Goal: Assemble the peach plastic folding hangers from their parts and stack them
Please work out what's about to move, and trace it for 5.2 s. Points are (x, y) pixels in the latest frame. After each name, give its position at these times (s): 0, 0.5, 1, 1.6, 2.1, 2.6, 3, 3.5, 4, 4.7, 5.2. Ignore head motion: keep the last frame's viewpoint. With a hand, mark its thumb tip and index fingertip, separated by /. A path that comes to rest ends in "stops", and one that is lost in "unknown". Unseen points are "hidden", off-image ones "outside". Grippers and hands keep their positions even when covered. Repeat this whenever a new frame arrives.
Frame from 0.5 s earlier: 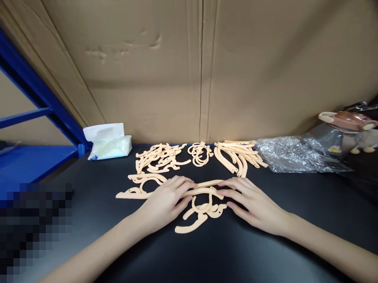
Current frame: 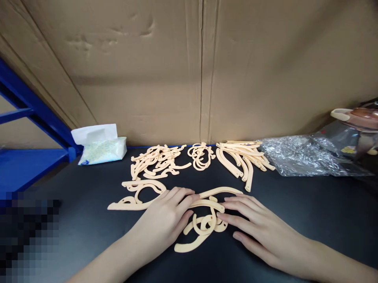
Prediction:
peach curved hanger arm: (200, 203) (199, 200) (204, 198) (197, 178) (196, 183) (202, 197) (201, 194) (201, 199) (207, 218) (143, 220) (176, 221)
peach hanger hook: (204, 232) (204, 232) (204, 232) (211, 235) (232, 206) (251, 185) (238, 214) (239, 226) (233, 274) (236, 222) (239, 237)
left hand: (187, 210)/(201, 199) (187, 200)/(194, 201) (193, 204)/(200, 202) (188, 191)/(192, 186) (188, 188)/(187, 199) (189, 202)/(190, 206) (192, 205)/(195, 200) (198, 214)/(197, 208) (198, 226)/(209, 223) (202, 227)/(191, 236) (208, 241)/(199, 249)
right hand: (237, 234)/(216, 221) (242, 226)/(224, 210) (242, 214)/(228, 212) (224, 218)/(226, 219) (239, 203)/(233, 206) (243, 194)/(243, 199) (239, 213)/(234, 213) (237, 224)/(234, 228) (234, 262)/(231, 260) (236, 231)/(234, 237) (232, 238)/(231, 238)

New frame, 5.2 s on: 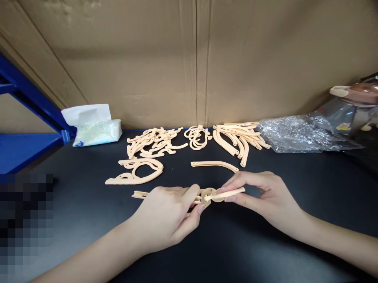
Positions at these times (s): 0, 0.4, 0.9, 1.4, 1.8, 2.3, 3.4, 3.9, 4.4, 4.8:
peach curved hanger arm: (171, 195) (199, 192) (200, 186) (192, 193) (196, 191) (195, 189) (193, 190) (194, 193) (194, 194) (196, 191)
peach hanger hook: (228, 193) (231, 173) (225, 166) (223, 165) (222, 166) (222, 165) (221, 166) (222, 165) (224, 165) (219, 172)
left hand: (200, 204)/(192, 211) (199, 195)/(208, 189) (203, 190)/(209, 186) (205, 196)/(206, 194) (206, 196)/(214, 188) (205, 194)/(213, 187) (202, 201)/(224, 196) (199, 198)/(222, 201) (201, 201)/(222, 202) (205, 198)/(215, 178)
right hand: (223, 197)/(222, 198) (221, 186)/(223, 189) (219, 171)/(217, 155) (218, 171)/(214, 157) (218, 171)/(214, 158) (219, 170)/(218, 158) (215, 184)/(218, 187) (214, 186)/(216, 188) (215, 193)/(211, 188) (214, 201)/(209, 180)

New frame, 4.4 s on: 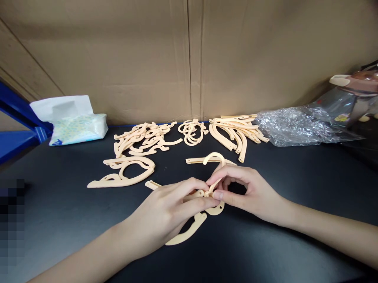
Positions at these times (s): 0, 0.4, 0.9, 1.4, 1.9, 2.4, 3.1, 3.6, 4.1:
peach curved hanger arm: (189, 196) (191, 193) (192, 195) (192, 194) (173, 172) (168, 173) (167, 174) (166, 175) (167, 177)
peach hanger hook: (222, 163) (217, 170) (217, 171) (217, 169) (216, 171) (216, 171) (216, 166) stops
left hand: (197, 203)/(221, 203) (201, 200)/(213, 177) (203, 200)/(207, 193) (201, 200)/(209, 191) (203, 199)/(211, 197) (204, 199)/(210, 196) (206, 198)/(210, 199) (206, 198)/(210, 201) (201, 194)/(208, 199)
right hand: (213, 194)/(208, 188) (212, 203)/(206, 179) (211, 198)/(210, 179) (212, 192)/(212, 174) (209, 195)/(214, 180) (207, 194)/(211, 180) (209, 195)/(207, 183) stops

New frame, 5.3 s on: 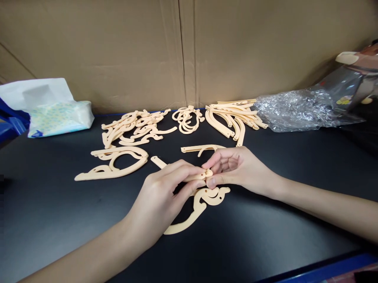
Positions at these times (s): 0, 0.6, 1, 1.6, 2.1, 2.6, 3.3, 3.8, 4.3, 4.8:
peach curved hanger arm: (188, 178) (163, 162) (184, 176) (189, 176) (170, 155) (188, 176) (196, 181) (183, 176) (173, 166) (152, 196)
peach hanger hook: (213, 149) (230, 162) (230, 161) (228, 156) (224, 154) (221, 162) (212, 147) (196, 145) (174, 127) (172, 133)
peach curved hanger arm: (204, 147) (204, 147) (204, 147) (204, 147) (204, 147) (204, 147) (204, 147) (204, 147) (212, 155) (213, 152)
left hand: (201, 181)/(207, 179) (199, 185)/(207, 182) (198, 180)/(205, 171) (201, 182)/(209, 169) (201, 188)/(210, 181) (198, 181)/(199, 173) (198, 185)/(205, 176) (195, 180)/(193, 165) (187, 167)/(187, 151) (178, 155)/(183, 157)
right hand: (207, 186)/(203, 171) (212, 186)/(216, 177) (212, 179)/(206, 161) (214, 178)/(212, 167) (209, 187)/(206, 182) (205, 176)/(200, 167) (213, 159)/(209, 139) (216, 165)/(206, 165) (215, 158)/(209, 150) (223, 153)/(222, 164)

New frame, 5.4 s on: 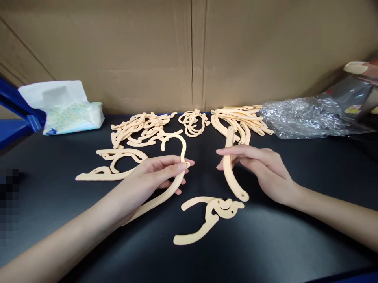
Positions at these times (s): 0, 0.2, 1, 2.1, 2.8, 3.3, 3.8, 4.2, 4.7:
peach curved hanger arm: (158, 200) (159, 200) (157, 200) (156, 207) (158, 208) (164, 200) (170, 195) (188, 167) (195, 156)
peach hanger hook: (182, 141) (183, 141) (187, 142) (199, 155) (198, 150) (187, 151) (188, 145) (202, 125) (224, 109)
peach curved hanger arm: (228, 167) (228, 167) (217, 178) (216, 187) (218, 187) (217, 185) (218, 177) (223, 163) (239, 151)
left hand: (190, 163)/(193, 167) (192, 164)/(195, 169) (189, 162)/(195, 162) (191, 179)/(202, 173) (196, 186)/(202, 181) (195, 183)/(199, 179) (198, 175)/(199, 177) (192, 170)/(193, 170) (185, 165)/(183, 164)
right hand: (237, 156)/(217, 156) (228, 165)/(219, 156) (216, 182)/(218, 181) (216, 191)/(213, 183) (215, 192)/(219, 187) (215, 190)/(221, 187) (213, 183)/(219, 182) (218, 166)/(224, 170) (232, 153)/(231, 140)

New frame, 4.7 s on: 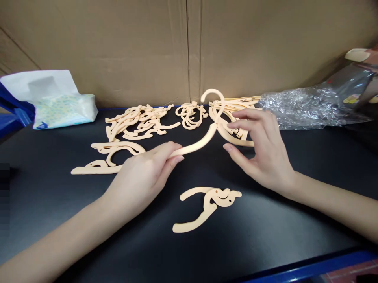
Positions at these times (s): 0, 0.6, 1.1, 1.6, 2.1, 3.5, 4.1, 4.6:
peach curved hanger arm: (192, 148) (203, 174) (212, 158) (210, 160) (212, 161) (210, 168) (211, 167) (205, 157)
peach hanger hook: (221, 97) (242, 126) (242, 124) (241, 123) (241, 124) (239, 124) (222, 125) (229, 131)
peach curved hanger arm: (236, 141) (281, 164) (279, 159) (276, 155) (277, 155) (274, 155) (254, 123) (259, 136)
peach notched hanger end piece: (204, 215) (204, 215) (204, 215) (202, 203) (161, 154) (183, 176) (178, 177) (162, 151)
left hand: (181, 156)/(180, 156) (204, 179)/(199, 180) (200, 176)/(194, 149) (198, 203)/(209, 197) (178, 152)/(155, 170) (195, 180)/(178, 185) (191, 172)/(185, 169) (158, 144)/(172, 152)
right hand: (229, 143)/(229, 130) (215, 167)/(209, 166) (214, 163)/(206, 155) (213, 164)/(206, 159) (213, 166)/(208, 160) (214, 171)/(206, 164) (212, 171)/(207, 163) (215, 165)/(215, 159)

